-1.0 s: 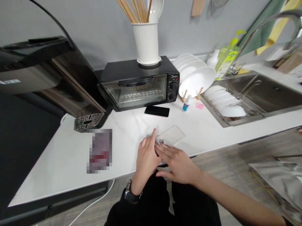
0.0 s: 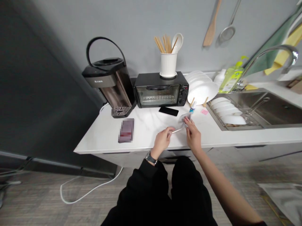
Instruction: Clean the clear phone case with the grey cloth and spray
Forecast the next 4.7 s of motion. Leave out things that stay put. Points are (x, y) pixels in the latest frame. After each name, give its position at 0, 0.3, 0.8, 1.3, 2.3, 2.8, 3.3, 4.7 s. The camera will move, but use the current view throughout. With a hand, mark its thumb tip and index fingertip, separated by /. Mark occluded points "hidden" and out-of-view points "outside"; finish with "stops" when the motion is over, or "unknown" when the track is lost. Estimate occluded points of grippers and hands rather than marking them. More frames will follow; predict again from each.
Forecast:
grey cloth: (185, 120) (177, 126) (180, 122) (182, 121) (179, 128) (172, 131) (176, 128) (184, 121)
left hand: (170, 134)/(173, 130) (170, 135)/(174, 133) (171, 133)/(173, 134) (170, 134)/(172, 137) (170, 134)/(173, 134) (169, 134)/(171, 136) stops
right hand: (185, 128)/(181, 121) (173, 136)/(171, 125) (172, 138)/(175, 123) (171, 136)/(172, 122) (169, 138)/(173, 123) (167, 141)/(170, 125) (168, 140)/(171, 125) (168, 139)/(171, 124)

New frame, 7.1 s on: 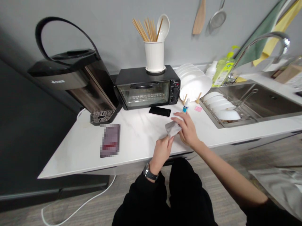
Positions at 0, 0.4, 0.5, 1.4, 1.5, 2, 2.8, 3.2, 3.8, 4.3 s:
grey cloth: (173, 128) (171, 130) (173, 130) (189, 122) (190, 120) (187, 124) (169, 137) (170, 136) (178, 130) (184, 125)
left hand: (171, 138)/(174, 137) (171, 139)/(173, 142) (170, 139)/(173, 143) (169, 140)/(171, 140) (170, 140)/(172, 141) (169, 140)/(171, 143) (168, 140)/(171, 142) (168, 141)/(171, 141) (167, 140)/(171, 140) (166, 139)/(170, 143)
right hand: (178, 128)/(170, 121) (170, 134)/(162, 128) (173, 133)/(166, 124) (197, 123)/(188, 126) (190, 129)/(182, 128) (171, 144)/(170, 130) (160, 156)/(161, 137) (165, 152)/(167, 131) (167, 148)/(170, 129) (167, 147)/(169, 128)

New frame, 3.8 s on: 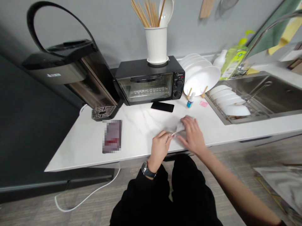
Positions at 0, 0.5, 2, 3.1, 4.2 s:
clear phone case: (176, 132) (177, 131) (177, 126) (166, 133) (170, 132)
grey cloth: (182, 127) (189, 121) (188, 121) (171, 130) (175, 135)
left hand: (170, 137)/(174, 137) (169, 136)/(172, 140) (175, 134)/(174, 132) (161, 139)/(169, 131) (180, 149)/(173, 120)
right hand: (169, 145)/(173, 126) (169, 144)/(172, 124) (195, 121)/(183, 121) (176, 137)/(172, 133) (173, 148)/(168, 144)

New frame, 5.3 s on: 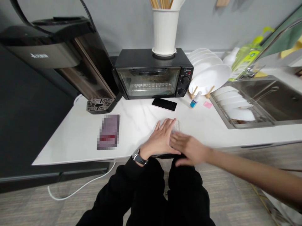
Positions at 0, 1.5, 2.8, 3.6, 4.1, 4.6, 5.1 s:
clear phone case: hidden (172, 130) (181, 127) (175, 132) (178, 130) stops
grey cloth: (175, 135) (176, 134) (178, 132) (177, 128) (200, 119) (197, 120) (198, 122)
lilac smartphone with black screen: (164, 104) (164, 104) (164, 104) (164, 104) (164, 104) (162, 109) (170, 128)
right hand: (169, 153)/(165, 140) (166, 151)/(162, 134) (172, 159)/(173, 134) (169, 144)/(170, 140) (203, 117)/(199, 117) (200, 119)/(195, 118) (200, 120)/(195, 118)

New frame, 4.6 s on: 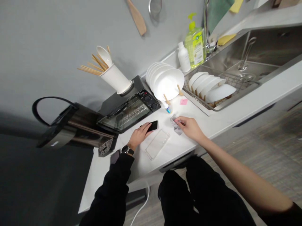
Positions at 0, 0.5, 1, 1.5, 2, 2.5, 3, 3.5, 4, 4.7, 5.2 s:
grey cloth: (176, 124) (177, 126) (154, 140) (151, 137) (153, 155) (151, 154) (149, 156) (149, 156) (155, 141) (147, 150) (148, 135)
lilac smartphone with black screen: (149, 127) (159, 142) (155, 149) (154, 149) (156, 147) (157, 146) (155, 146) (156, 145) (154, 148) (156, 144) (147, 147)
left hand: (151, 131)/(151, 124) (155, 137)/(156, 135) (158, 155)/(147, 143) (157, 156)/(144, 143) (158, 155)/(143, 143) (156, 154)/(143, 143) (157, 155)/(142, 143) (156, 155)/(143, 143) (156, 155)/(149, 147) (149, 154)/(153, 152) (143, 156)/(148, 152)
right hand: (178, 123)/(174, 123) (177, 124)/(174, 123) (158, 150)/(154, 145) (154, 162)/(152, 150) (156, 165)/(151, 150) (155, 169)/(151, 151) (154, 169)/(150, 151) (153, 168)/(153, 153) (162, 144)/(158, 138) (161, 161)/(142, 150) (161, 162)/(137, 150)

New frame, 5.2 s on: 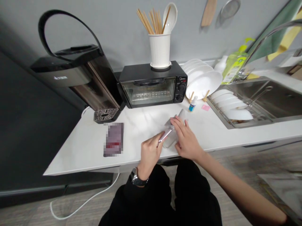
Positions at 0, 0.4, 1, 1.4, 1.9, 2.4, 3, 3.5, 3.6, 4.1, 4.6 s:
grey cloth: (177, 121) (177, 115) (172, 131) (176, 127) (185, 125) (185, 120) (177, 124) (175, 123) (172, 126) (173, 129) (174, 123)
lilac smartphone with black screen: (168, 132) (169, 132) (169, 133) (169, 134) (174, 125) (170, 129) (168, 126) (169, 127) (167, 130) (169, 133) (171, 120)
left hand: (161, 139)/(165, 137) (165, 139)/(168, 138) (167, 138)/(170, 139) (171, 133)/(166, 134) (176, 136)/(173, 130) (166, 133)/(160, 134) (166, 130)/(163, 131) (165, 131)/(165, 131) (165, 131)/(165, 131) (167, 132)/(167, 132) (169, 122)/(162, 110)
right hand: (176, 152)/(165, 129) (178, 149)/(168, 127) (178, 146)/(167, 133) (182, 130)/(174, 125) (186, 122)/(181, 121) (191, 120)/(181, 116) (179, 124)/(172, 121) (174, 131)/(169, 117) (173, 133)/(168, 118) (176, 133)/(171, 120) (175, 125)/(172, 124)

